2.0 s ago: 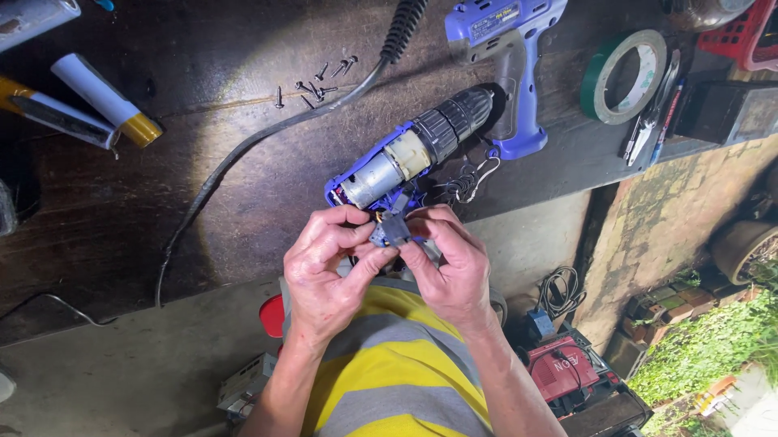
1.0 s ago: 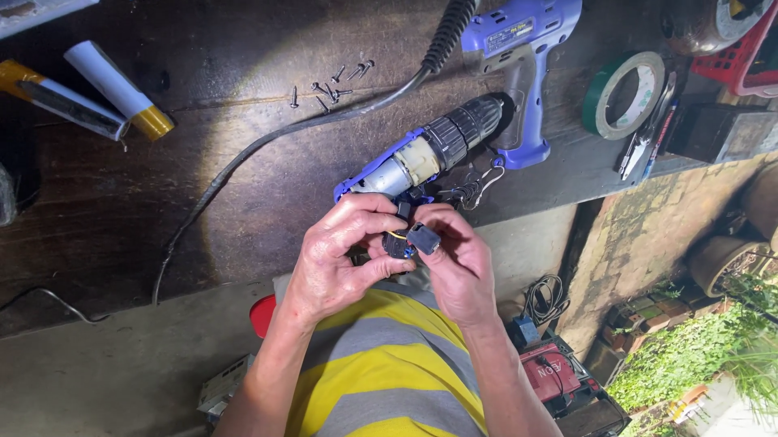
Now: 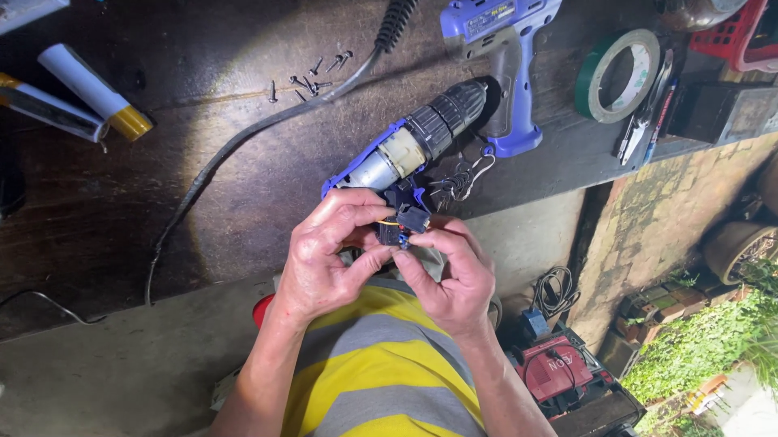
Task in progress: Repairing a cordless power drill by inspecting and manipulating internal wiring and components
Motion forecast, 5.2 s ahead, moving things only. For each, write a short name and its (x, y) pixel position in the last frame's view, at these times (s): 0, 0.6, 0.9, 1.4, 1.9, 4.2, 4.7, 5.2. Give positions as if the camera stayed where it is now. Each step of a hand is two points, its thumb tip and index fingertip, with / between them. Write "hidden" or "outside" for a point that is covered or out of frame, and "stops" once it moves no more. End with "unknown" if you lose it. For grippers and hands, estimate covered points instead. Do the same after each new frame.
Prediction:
black trigger switch with wires: (399, 227) (405, 226) (405, 228) (402, 238) (397, 250) (385, 259) stops
left hand: (396, 244)/(392, 212) (401, 239)/(400, 213) (398, 239)/(401, 212) (390, 252)/(405, 228) (373, 288)/(415, 272) unknown
right hand: (398, 251)/(415, 238) (422, 236)/(420, 234) (420, 238)/(419, 242) (417, 257)/(421, 267) (463, 263)/(460, 257) unknown

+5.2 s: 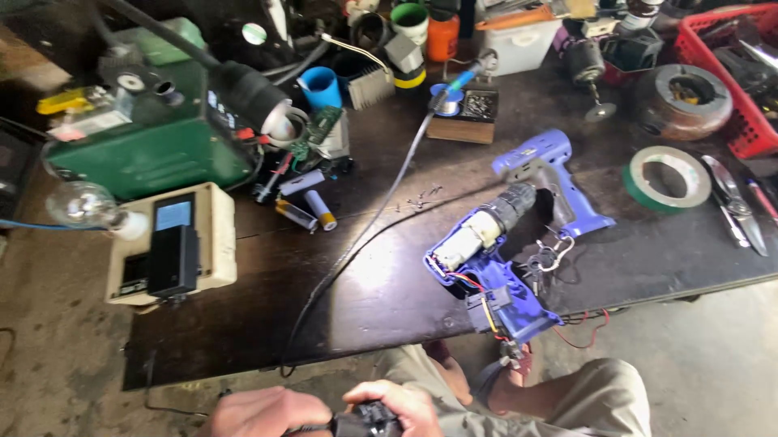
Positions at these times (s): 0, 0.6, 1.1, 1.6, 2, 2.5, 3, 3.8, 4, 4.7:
black drill battery pack: (365, 422) (388, 433) (466, 432) outside outside (572, 436) outside (575, 408) (561, 400) (589, 395)
thin black charger cable: (164, 409) (193, 399) (231, 351) (275, 309) (303, 281) stops
left hand: (329, 412)/(331, 425) (364, 423)/(358, 410) (201, 287)/(207, 276) (279, 238)/(259, 225) (519, 424)/(517, 402) (489, 378)/(487, 373) (495, 356)/(469, 314) (513, 364)/(503, 347) (509, 365)/(509, 337) (519, 356)/(512, 349)
right hand: (365, 430)/(349, 398) outside/(382, 410) outside/(466, 409) outside outside/(564, 421) outside/(569, 414) outside/(573, 413) (538, 416)/(591, 388) (538, 406)/(583, 387) (560, 389)/(618, 396)

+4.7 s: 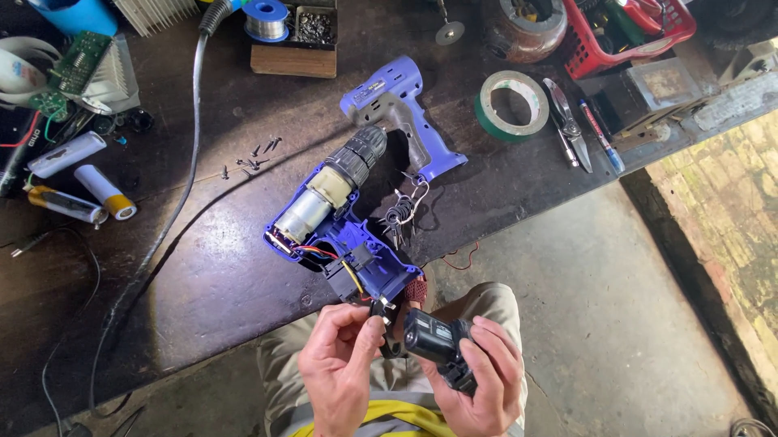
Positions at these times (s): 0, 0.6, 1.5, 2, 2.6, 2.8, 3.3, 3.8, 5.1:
black drill battery pack: (442, 347) (423, 341) (407, 340) (407, 338) (402, 332) (397, 333) (394, 334) (390, 331) (398, 338)
left hand: (377, 323)/(371, 316) (375, 333)/(363, 312) (356, 328)/(366, 317) (356, 326)/(368, 314) (361, 330)/(365, 310) (357, 334)/(362, 308) (367, 347)/(354, 318) (384, 355)/(348, 320) (364, 337)/(356, 306)
right hand: (418, 346)/(465, 344) (405, 344)/(438, 339) (403, 344)/(430, 331) (402, 344)/(428, 332) (392, 342)/(419, 327) (397, 336)/(413, 332) (388, 351)/(406, 345) (379, 352)/(424, 341) (381, 359)/(431, 312)

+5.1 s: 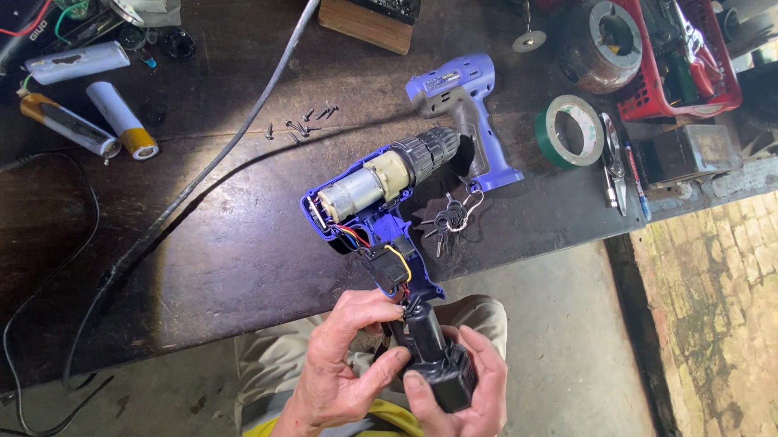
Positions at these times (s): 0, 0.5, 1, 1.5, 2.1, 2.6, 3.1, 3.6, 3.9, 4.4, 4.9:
opened blue drill body with motor: (374, 197) (376, 199) (374, 195) (378, 198) (373, 195) (372, 194) (371, 197) (380, 203) (384, 205) (400, 178) (393, 190)
black trigger switch with wires: (389, 263) (382, 268) (380, 264) (383, 264) (384, 259) (385, 257) (383, 255) (402, 258) (418, 258) (424, 265) (440, 291)
black drill battery pack: (435, 357) (417, 358) (405, 369) (417, 369) (417, 364) (417, 356) (415, 331) (433, 312) (452, 299) (457, 298) (471, 301)
left hand: (402, 351)/(400, 317) (401, 378)/(378, 317) (417, 424)/(384, 304) (434, 427)/(395, 306) (442, 393)/(395, 302) (447, 395)/(394, 297) (461, 393)/(397, 293) (455, 359)/(419, 298) (476, 401)/(423, 313) (403, 290)/(459, 230) (436, 318)/(481, 270)
right hand: (409, 375)/(466, 332) (389, 362)/(444, 354) (409, 392)/(444, 368) (404, 380)/(447, 373) (419, 401)/(455, 347) (457, 366)/(454, 322) (411, 324)/(429, 287) (432, 319)/(441, 289) (454, 310)/(458, 282) (475, 315)/(468, 284) (450, 317)/(480, 273)

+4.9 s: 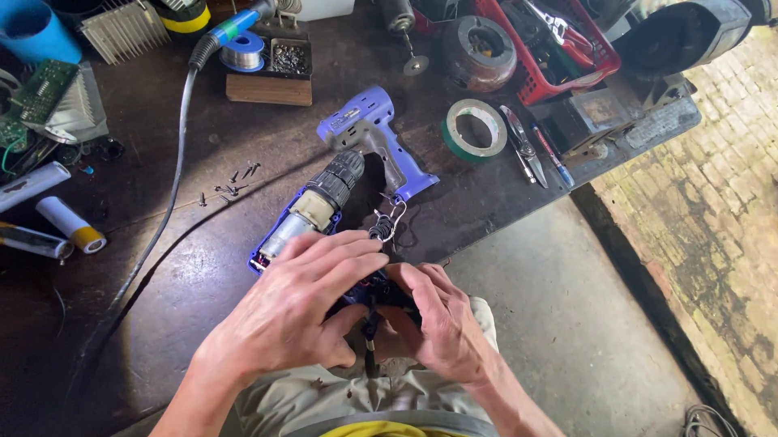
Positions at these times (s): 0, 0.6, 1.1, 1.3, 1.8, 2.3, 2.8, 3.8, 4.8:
opened blue drill body with motor: (310, 218) (306, 211) (318, 207) (325, 204) (335, 203) (333, 200) (337, 182) (328, 195) (330, 193)
black trigger switch with wires: (362, 291) hidden hidden hidden hidden hidden (372, 247) (373, 256) (370, 259)
black drill battery pack: (396, 294) (415, 234) (428, 215) (428, 213) (437, 214) (445, 215) (453, 217) stops
left hand: (362, 315)/(382, 263) (392, 271)/(388, 236) (400, 261)/(400, 242) (406, 256)/(404, 239) (408, 257)/(404, 241) (393, 278)/(400, 228) (354, 278)/(376, 219) (370, 278)/(375, 228) (373, 278)/(372, 229)
right hand: (386, 312)/(395, 267) (432, 238)/(406, 238) (439, 243)/(419, 232) (442, 248)/(416, 223) (434, 256)/(420, 235) (437, 255)/(428, 239) (433, 256)/(418, 234) (419, 265)/(413, 238) (403, 266)/(408, 237)

